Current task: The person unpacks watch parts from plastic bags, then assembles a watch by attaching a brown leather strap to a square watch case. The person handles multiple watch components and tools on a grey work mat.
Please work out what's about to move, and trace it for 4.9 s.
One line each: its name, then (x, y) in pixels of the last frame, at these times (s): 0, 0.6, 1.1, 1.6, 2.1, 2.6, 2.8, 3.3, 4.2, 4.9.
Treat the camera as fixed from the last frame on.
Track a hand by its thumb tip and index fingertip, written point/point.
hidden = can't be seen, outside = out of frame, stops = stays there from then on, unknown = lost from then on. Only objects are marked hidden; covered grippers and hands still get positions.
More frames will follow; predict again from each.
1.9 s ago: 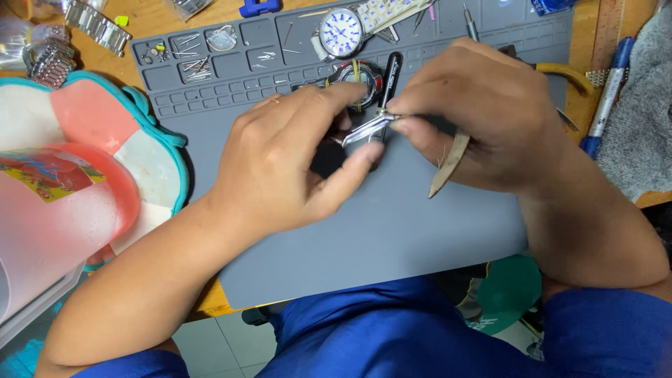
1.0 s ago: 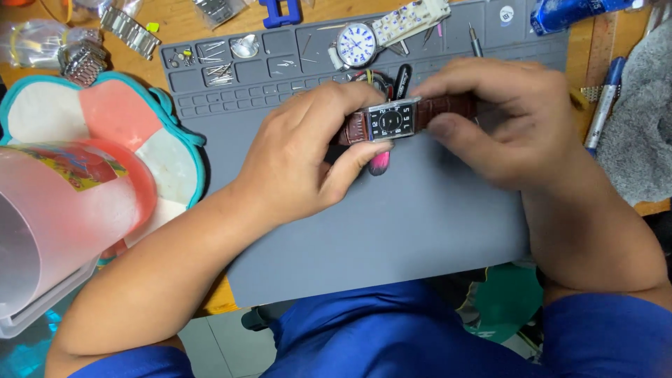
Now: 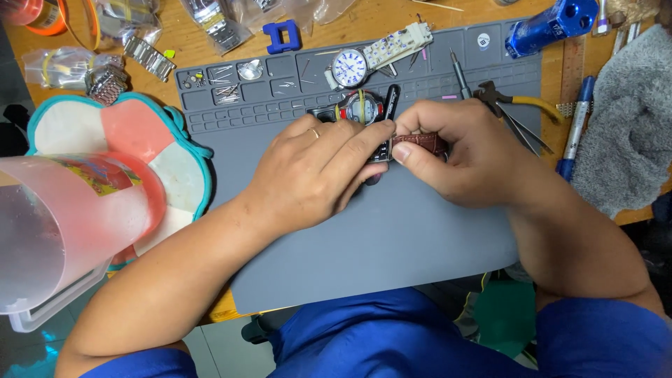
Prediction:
square watch case with black dial: (380, 151) (382, 160) (378, 163) (357, 143) (374, 196) (367, 195) stops
long brown leather strap with holes: (424, 143) (431, 153) (430, 148) (425, 157) (470, 80) (480, 70) (483, 69) (478, 76) (464, 97) (449, 102)
white watch with round dial: (353, 66) (353, 66) (353, 66) (353, 66) (353, 66) (353, 66) (353, 66) (410, 50) (252, 186) (243, 184)
black and red digital watch: (359, 108) (359, 108) (359, 108) (359, 108) (359, 108) (366, 114) (367, 104) (375, 64) (222, 205) (200, 188)
left hand: (384, 163)/(387, 124) (389, 174)/(389, 139) (388, 179)/(392, 144) (371, 160)/(367, 118) (382, 216)/(375, 175) (358, 125)/(355, 83) (357, 117)/(352, 74) (364, 81)/(369, 35) (229, 214)/(182, 172) (219, 195)/(169, 153)
right hand: (398, 147)/(408, 152) (403, 158)/(412, 165) (401, 154)/(410, 165) (398, 160)/(403, 169) (445, 71)/(445, 83) (456, 58)/(454, 76) (458, 57)/(453, 73) (454, 63)/(451, 73) (440, 84)/(440, 91) (425, 93)/(425, 102)

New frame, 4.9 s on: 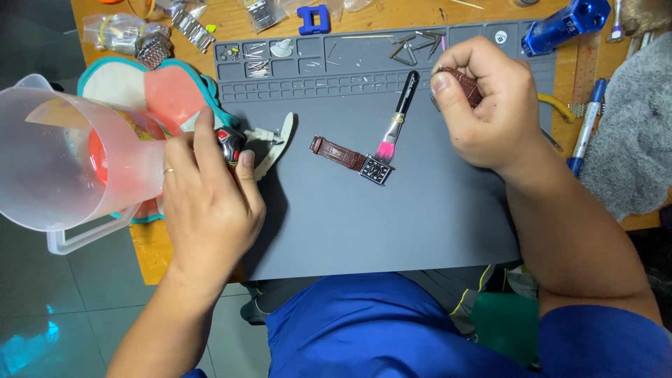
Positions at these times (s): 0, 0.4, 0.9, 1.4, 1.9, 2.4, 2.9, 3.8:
long brown leather strap with holes: (464, 84) (466, 86) (461, 86) (433, 131) (425, 104) (424, 102) (435, 97) (469, 67)
white watch with round dial: (268, 143) (292, 141) (274, 144) (252, 147) stops
black and red digital watch: (229, 145) (272, 128) (294, 143) stops
left hand: (244, 155)/(205, 110) (304, 144)/(268, 94) (303, 140)/(258, 73) (396, 132)/(386, 116) (397, 110)/(393, 120) (399, 110)/(393, 119) (398, 112)/(393, 124) (307, 60)/(317, 58)
right hand: (442, 74)/(442, 84) (443, 77)/(442, 86) (436, 79)/(437, 87) (408, 95)/(406, 98) (405, 98)/(400, 98) (402, 104)/(401, 85) (415, 88)/(415, 77) (450, 57)/(453, 45)

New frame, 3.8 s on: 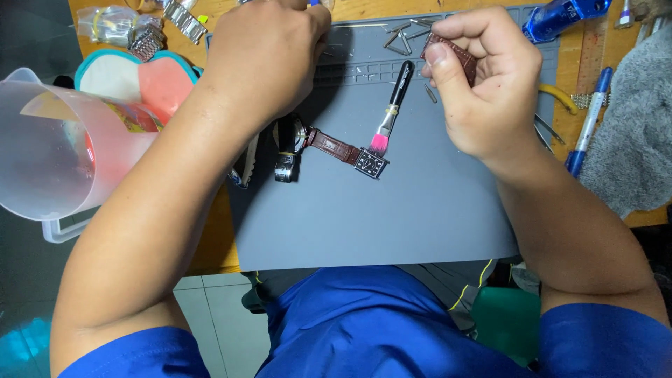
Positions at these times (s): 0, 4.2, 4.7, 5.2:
long brown leather strap with holes: (456, 57) (454, 59) (454, 59) (443, 96)
right hand: (436, 47)/(439, 34) (430, 46)/(425, 32) (433, 50)/(426, 39) (443, 44)/(436, 21)

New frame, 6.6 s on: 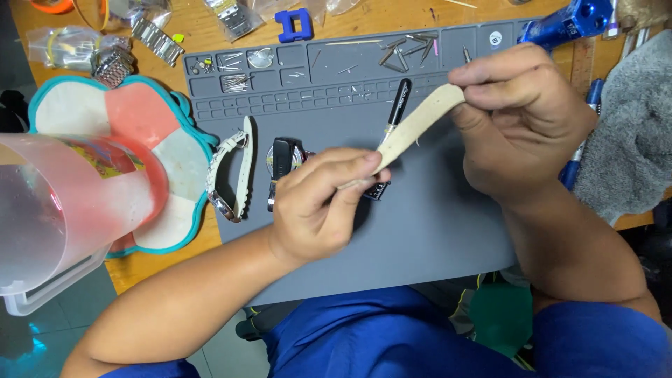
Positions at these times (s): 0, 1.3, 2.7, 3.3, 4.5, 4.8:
square watch case with black dial: (376, 189) (376, 189) (403, 151) (410, 133) (362, 148) (367, 150)
long brown leather strap with holes: (412, 128) (321, 144) (335, 111) stops
short brown leather strap with buckle: (334, 168) (334, 168) (379, 154) (387, 159) (413, 155) (416, 152)
black and red digital watch: (284, 164) (284, 164) (279, 136) (271, 151) stops
left hand: (361, 173)/(375, 157) (413, 263)/(435, 246) (279, 175)/(283, 182) (389, 169)/(387, 163) (365, 144)/(370, 120) (381, 157)/(382, 132)
right hand: (449, 96)/(474, 101) (354, 129)/(343, 128) (395, 168)/(400, 135) (407, 157)/(398, 108) (388, 157)/(384, 162) (399, 150)/(387, 155)

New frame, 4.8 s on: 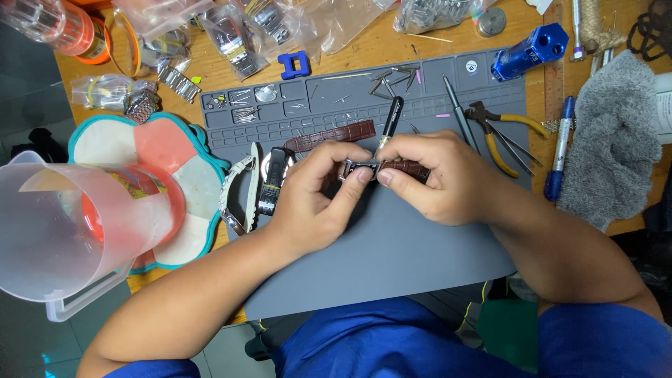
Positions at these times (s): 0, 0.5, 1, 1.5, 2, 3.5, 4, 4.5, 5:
square watch case with black dial: (360, 168) (364, 169) (369, 176) (372, 174) (370, 176) (367, 185) (366, 180) stops
left hand: (370, 174)/(369, 152) (373, 178)/(376, 146) (378, 185)/(384, 153) (382, 184)/(386, 147) (382, 185)/(382, 155) (379, 193)/(376, 167) (377, 189)/(375, 162) stops
right hand: (386, 167)/(376, 172) (385, 163)/(380, 171) (392, 171)/(398, 184) (397, 176)/(403, 188) (394, 175)/(403, 188) (391, 178)/(403, 190) (390, 175)/(403, 187) (389, 175)/(400, 187) (388, 178)/(398, 189)

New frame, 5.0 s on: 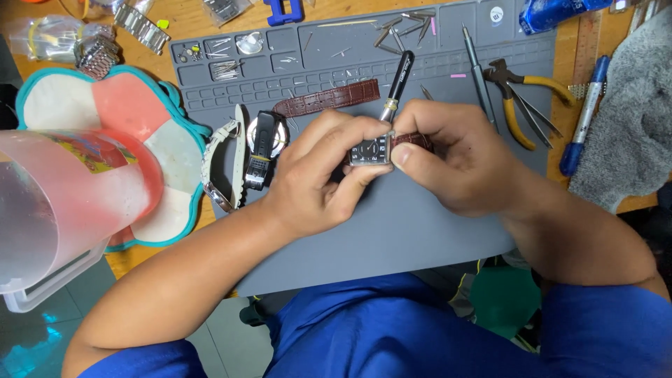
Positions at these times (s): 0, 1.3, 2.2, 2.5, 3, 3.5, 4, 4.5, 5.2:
square watch case with black dial: (371, 150) (373, 157) (380, 164) (374, 159) (371, 157) (376, 157) (376, 161) (377, 171) (404, 213)
short brown leather strap with buckle: (414, 141) (412, 144) (420, 151) (417, 149) (415, 151) (420, 147) (419, 152) (424, 153) (442, 92)
left hand: (383, 165)/(384, 131) (395, 166)/(383, 124) (400, 169)/(383, 139) (394, 167)/(379, 140) (393, 169)/(376, 136) (383, 169)/(380, 134) (381, 170)/(386, 137) (384, 182)/(386, 145) (406, 221)/(408, 190)
right hand: (399, 150)/(410, 164) (397, 150)/(398, 158) (397, 158)/(411, 167) (395, 158)/(408, 167) (393, 158)/(406, 168) (394, 157)/(408, 166) (393, 158)/(411, 167) (396, 161)/(405, 170) (420, 93)/(410, 99)

